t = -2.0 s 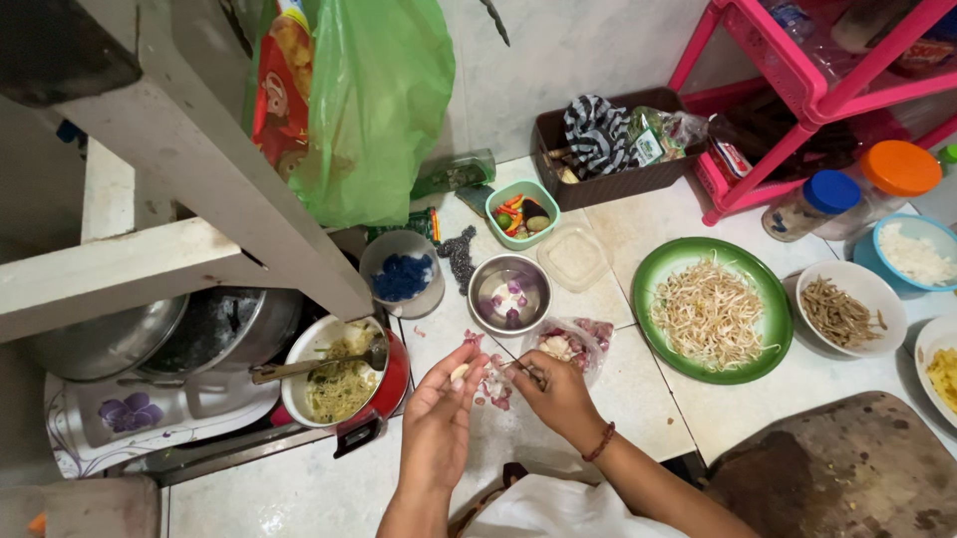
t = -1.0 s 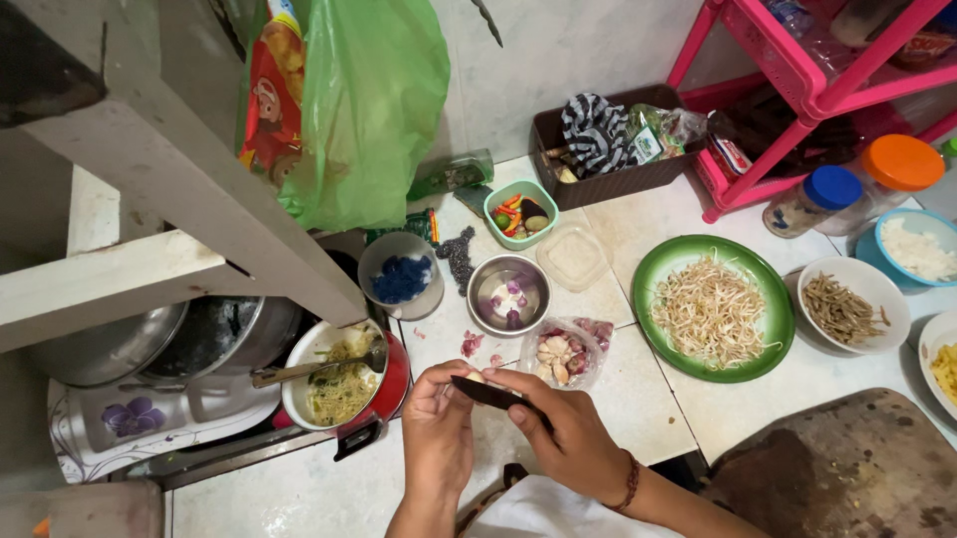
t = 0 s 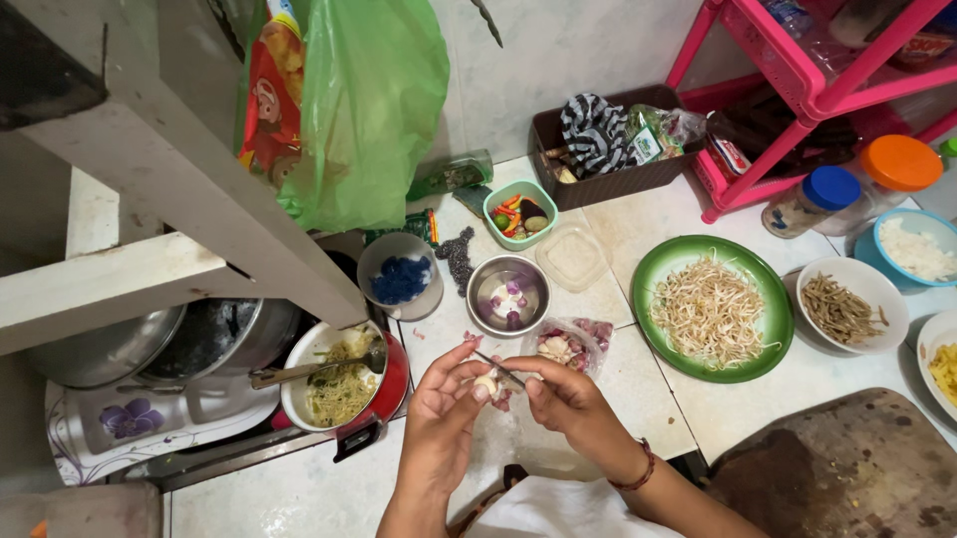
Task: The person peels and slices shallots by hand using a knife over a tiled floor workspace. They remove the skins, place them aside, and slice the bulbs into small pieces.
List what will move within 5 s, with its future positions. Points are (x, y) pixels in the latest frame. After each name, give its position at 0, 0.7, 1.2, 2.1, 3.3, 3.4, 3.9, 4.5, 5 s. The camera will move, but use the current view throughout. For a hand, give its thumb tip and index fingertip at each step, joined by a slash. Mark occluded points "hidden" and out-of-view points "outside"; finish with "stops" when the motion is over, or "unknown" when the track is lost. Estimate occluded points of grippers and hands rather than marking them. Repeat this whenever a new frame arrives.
small dark paring knife: (513, 378) (535, 370) (523, 369) (577, 326) (590, 350) (589, 352) (588, 353) (564, 357) (549, 386)
pale garlic clove: (484, 384) (458, 369) (440, 368) (504, 306) hidden hidden hidden hidden hidden
purple shallot: hidden hidden hidden hidden (568, 366) (568, 368) (565, 368) (533, 354) (508, 366)
left hand: (485, 390)/(475, 345) (453, 376)/(457, 361) (441, 366)/(443, 360) (507, 318)/(505, 300) (564, 369)/(565, 359) (567, 369)/(567, 360) (558, 367)/(557, 366) (531, 354)/(528, 344) (514, 380)/(510, 353)
right hand: (530, 384)/(504, 366) (516, 371)/(509, 346) (508, 371)/(502, 351) (580, 344)/(576, 336) (568, 380)/(572, 350) (570, 383)/(573, 356) (565, 378)/(565, 355) (570, 374)/(561, 332) (561, 402)/(542, 348)

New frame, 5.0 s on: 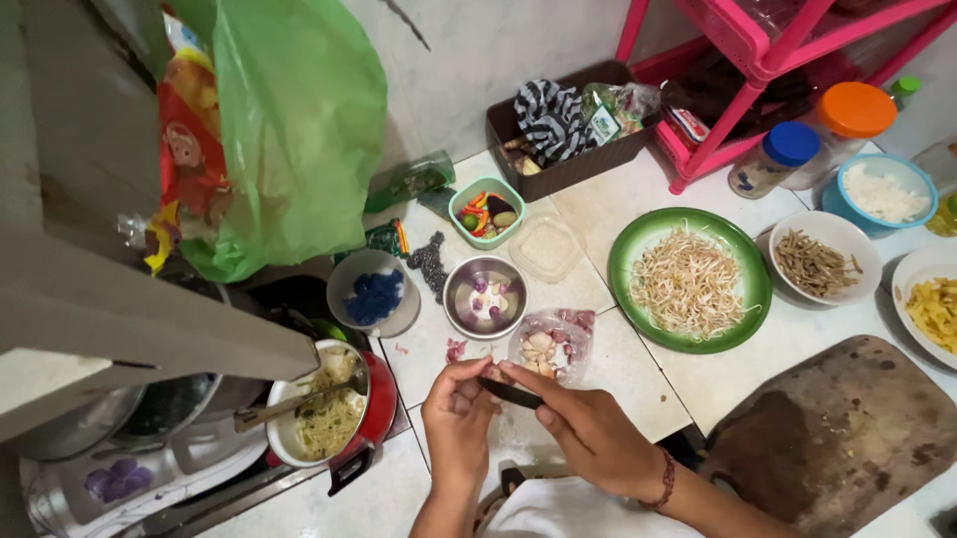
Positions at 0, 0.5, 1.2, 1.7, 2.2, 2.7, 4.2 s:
small dark paring knife: (522, 398) (511, 394) (503, 361) (469, 381) (464, 408) (482, 380) (481, 417)
purple shallot: (487, 375) (487, 379) (477, 385) (427, 396) (444, 391) (446, 382) (446, 392)
left hand: (496, 389)/(487, 362) (498, 389)/(488, 375) (470, 388)/(469, 357) (427, 400)/(412, 394) (449, 404)/(428, 393) (440, 396)/(439, 367) (456, 411)/(430, 387)
right hand: (537, 412)/(510, 360) (527, 407)/(509, 373) (521, 366)/(505, 366) (477, 393)/(458, 368) (480, 421)/(455, 381) (499, 395)/(473, 365) (500, 430)/(471, 384)

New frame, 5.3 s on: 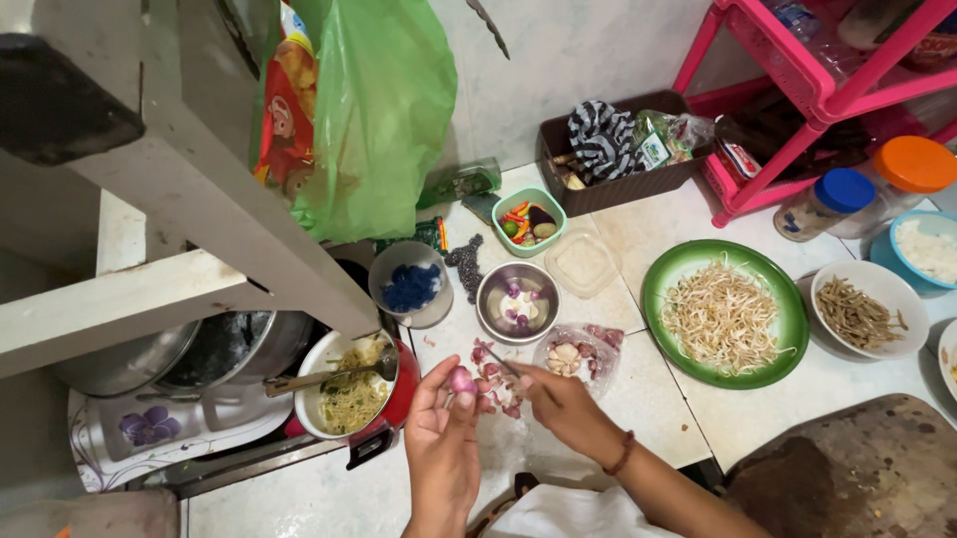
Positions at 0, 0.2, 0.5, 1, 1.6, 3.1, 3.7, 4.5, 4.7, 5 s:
small dark paring knife: (513, 371) (525, 369) (510, 401) (519, 394) (511, 382) (530, 395) (531, 380) (547, 348) (529, 377) (519, 401)
purple shallot: (462, 381) (471, 379) (485, 379) (495, 383) (496, 378) (507, 393) (506, 388) (505, 390) (492, 386) (491, 387)
left hand: (468, 390)/(457, 358) (464, 389)/(460, 362) (480, 394)/(475, 372) (495, 399)/(488, 379) (493, 388)/(488, 375) (500, 395)/(497, 381) (498, 386)/(502, 368) (504, 397)/(503, 369) (495, 392)/(488, 363) (493, 398)/(485, 376)
right hand: (524, 381)/(507, 366) (542, 381)/(516, 345) (528, 412)/(504, 363) (534, 400)/(508, 366) (527, 395)/(509, 366) (542, 401)/(516, 383) (551, 388)/(522, 381) (563, 362)/(542, 342) (540, 389)/(521, 361) (535, 414)/(511, 377)

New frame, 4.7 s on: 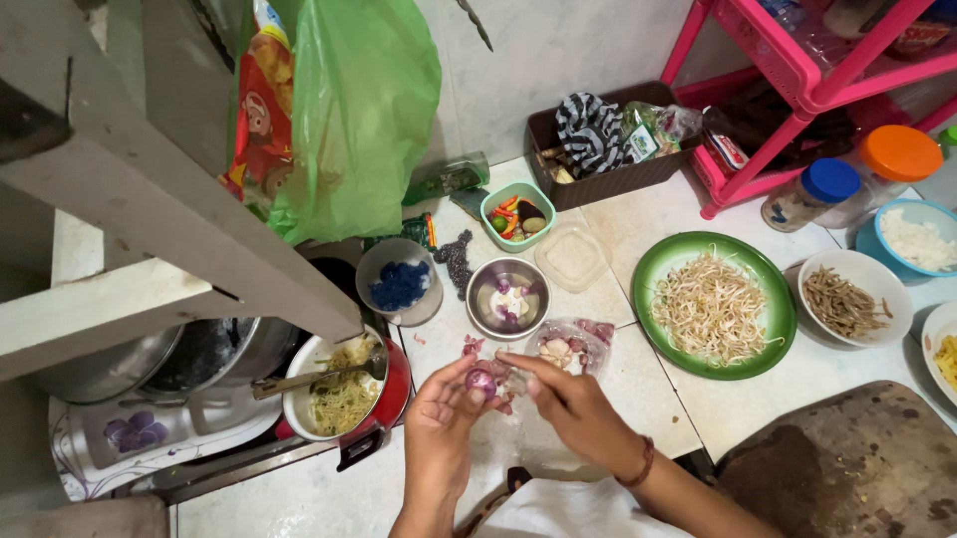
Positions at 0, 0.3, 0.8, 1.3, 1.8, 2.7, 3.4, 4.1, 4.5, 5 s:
small dark paring knife: (517, 374) (506, 397) (518, 383) (526, 359) (500, 389) (529, 362) (521, 369) (498, 380) (512, 368) (611, 323)
purple shallot: (480, 383) (479, 384) (486, 382) (484, 378) (478, 372) (482, 382) (453, 368) (473, 375) (484, 376) (500, 317)
left hand: (483, 388)/(476, 360) (482, 395)/(473, 373) (490, 391)/(480, 369) (477, 384)/(478, 359) (490, 390)/(477, 362) (476, 387)/(480, 359) (445, 378)/(441, 358) (476, 380)/(469, 354) (486, 382)/(480, 360) (507, 323)/(496, 310)
right hand: (528, 385)/(509, 357) (523, 411)/(498, 373) (528, 394)/(503, 368) (539, 371)/(519, 346) (512, 405)/(494, 362) (540, 378)/(524, 345) (511, 385)/(507, 382) (516, 396)/(497, 355) (522, 377)/(501, 356) (622, 347)/(611, 332)

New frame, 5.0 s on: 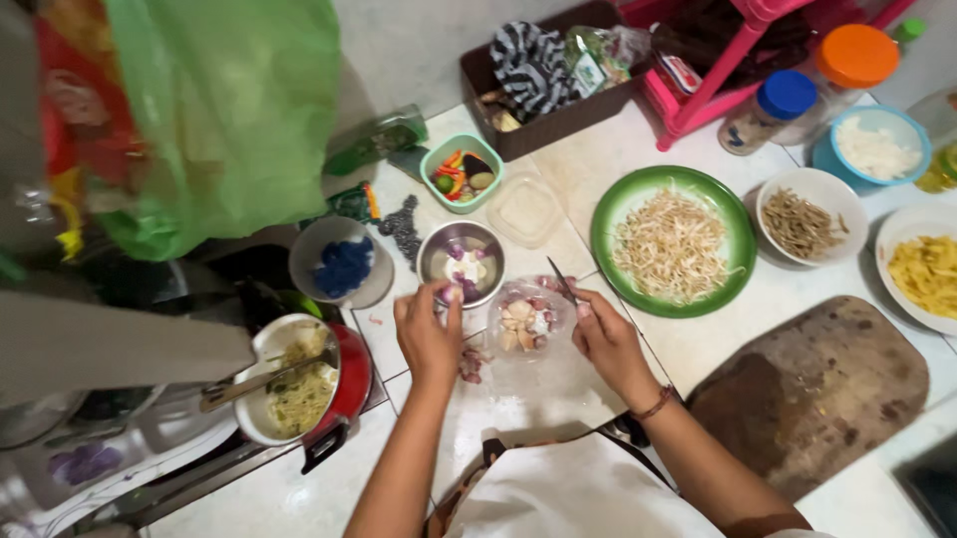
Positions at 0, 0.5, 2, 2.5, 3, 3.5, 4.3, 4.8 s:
small dark paring knife: (567, 284) (540, 312) (518, 365) (490, 382) (484, 386) (462, 376) (454, 384) (453, 366)
small purple shallot: hidden hidden (471, 360) (471, 362) (460, 366) (448, 363) (445, 370) (451, 370)
left hand: (458, 298)/(445, 286) (487, 311)/(482, 302) (473, 373)/(465, 352) (474, 378)/(461, 356) (470, 387)/(459, 370) (456, 381)/(439, 361) (451, 384)/(438, 369) (462, 384)/(450, 366)
right hand: (579, 308)/(568, 293) (542, 322)/(540, 309) (500, 379)/(490, 333) (512, 393)/(483, 350) (499, 398)/(483, 364) (476, 391)/(461, 367) (470, 398)/(451, 360) (469, 379)/(461, 364)

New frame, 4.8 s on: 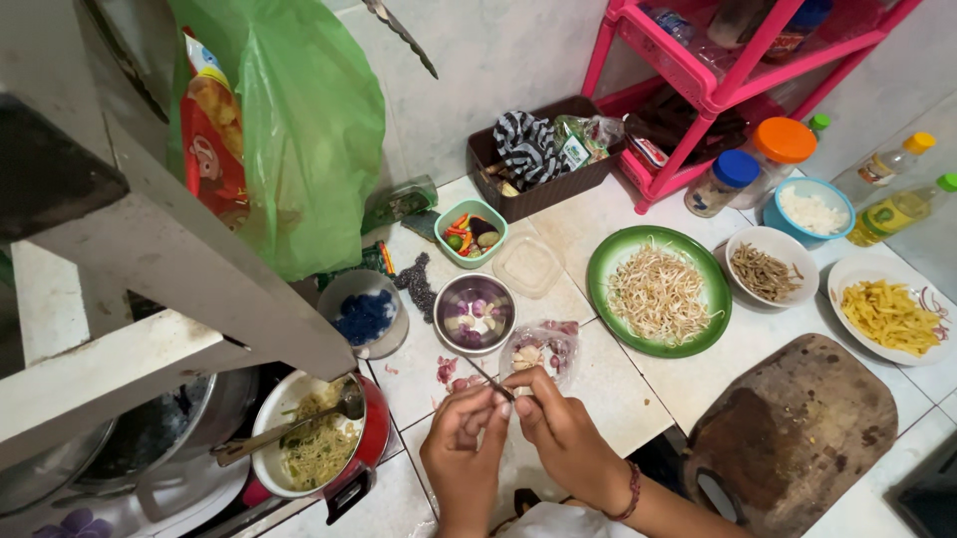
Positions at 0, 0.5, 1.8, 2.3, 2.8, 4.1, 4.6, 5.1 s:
small dark paring knife: (501, 389) (506, 391) (492, 411) (507, 385) (488, 403) (495, 407) (494, 409) (499, 392)
small purple shallot: (495, 396) (485, 402) (478, 408) (484, 404) (473, 401) (469, 401) (467, 396) (476, 395)
left hand: (505, 409)/(494, 391) (489, 411)/(484, 389) (481, 418)/(468, 405) (489, 417)/(482, 392) (477, 411)/(474, 390) (474, 416)/(451, 384) (472, 414)/(452, 383) (470, 408)/(461, 382)
right hand: (519, 398)/(506, 388) (525, 396)/(505, 393) (511, 419)/(488, 401) (524, 394)/(506, 382) (507, 414)/(482, 389) (510, 423)/(487, 392) (509, 422)/(489, 387) (519, 411)/(497, 384)

